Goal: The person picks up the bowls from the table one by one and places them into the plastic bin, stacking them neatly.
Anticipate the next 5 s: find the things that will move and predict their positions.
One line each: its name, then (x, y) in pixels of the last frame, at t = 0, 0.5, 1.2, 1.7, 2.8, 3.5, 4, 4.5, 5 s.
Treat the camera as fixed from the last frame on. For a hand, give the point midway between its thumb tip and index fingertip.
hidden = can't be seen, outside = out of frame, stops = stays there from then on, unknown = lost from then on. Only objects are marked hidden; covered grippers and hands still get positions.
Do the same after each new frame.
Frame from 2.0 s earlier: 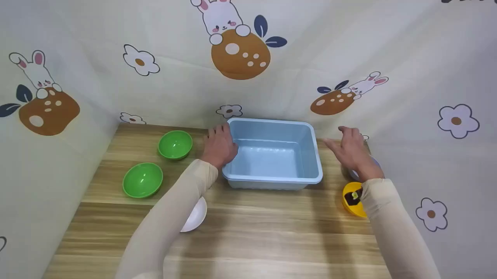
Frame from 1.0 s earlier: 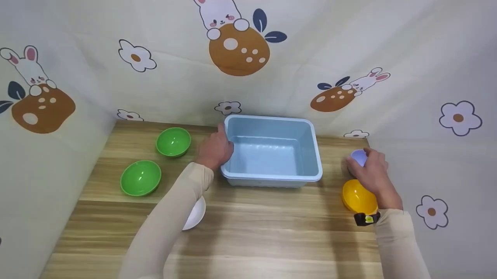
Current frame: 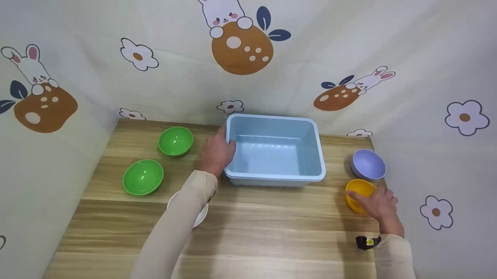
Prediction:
yellow bowl: (361, 195) (361, 195) (364, 195) (366, 189) (362, 167) (349, 141) (326, 133) (316, 128) (299, 129)
right hand: (360, 192) (357, 199) (360, 200) (358, 192) (356, 169) (343, 143) (322, 134) (310, 131) (294, 132)

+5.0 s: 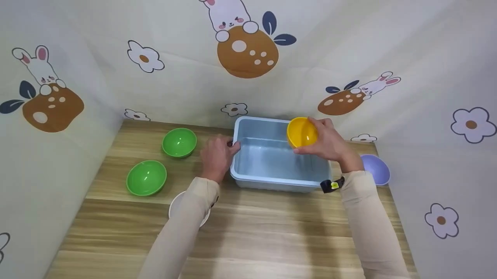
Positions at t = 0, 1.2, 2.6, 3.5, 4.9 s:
yellow bowl: (303, 133) (280, 139) (272, 144) (266, 146) (267, 156)
right hand: (298, 136) (276, 143) (269, 148) (263, 152) (265, 160)

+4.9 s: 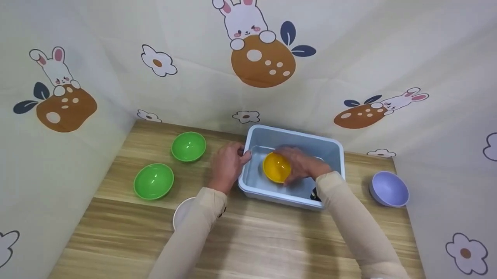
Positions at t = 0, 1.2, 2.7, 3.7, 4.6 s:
right hand: (274, 170) (278, 155) (323, 137) (351, 146) (372, 159)

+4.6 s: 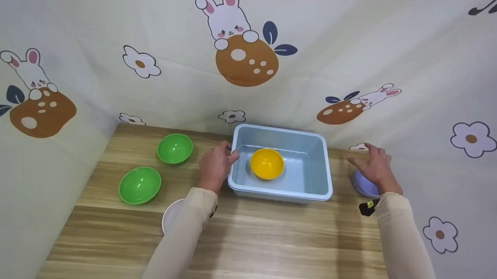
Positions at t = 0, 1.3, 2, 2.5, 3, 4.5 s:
purple bowl: (368, 181) (368, 181) (363, 180) (362, 179) (359, 179) (355, 170)
right hand: (353, 152) (361, 173) (359, 177) (358, 177) (354, 178) (347, 168)

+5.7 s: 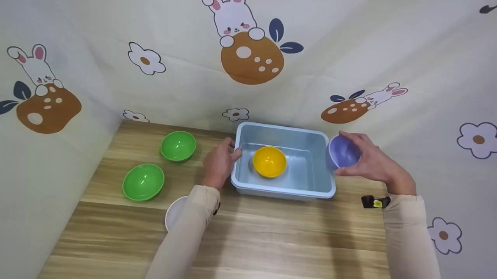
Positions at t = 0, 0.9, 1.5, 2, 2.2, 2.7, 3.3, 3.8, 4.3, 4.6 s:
purple bowl: (345, 152) (320, 148) (301, 147) (290, 147) (286, 148) (282, 147) (273, 151) (272, 151) (269, 152) (269, 153)
right hand: (334, 155) (310, 153) (292, 151) (283, 151) (279, 151) (274, 151) (267, 155) (266, 156) (263, 157) (262, 157)

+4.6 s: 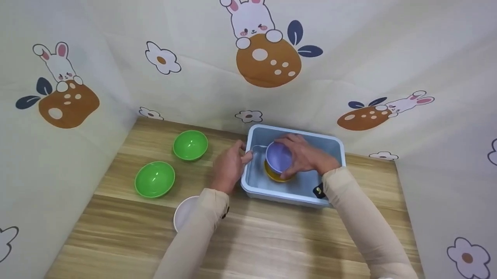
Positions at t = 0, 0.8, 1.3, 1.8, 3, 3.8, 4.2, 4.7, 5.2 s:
right hand: (274, 161) (271, 162) (272, 163) (271, 165) (272, 168) (273, 167) (277, 162) (287, 154) (302, 150)

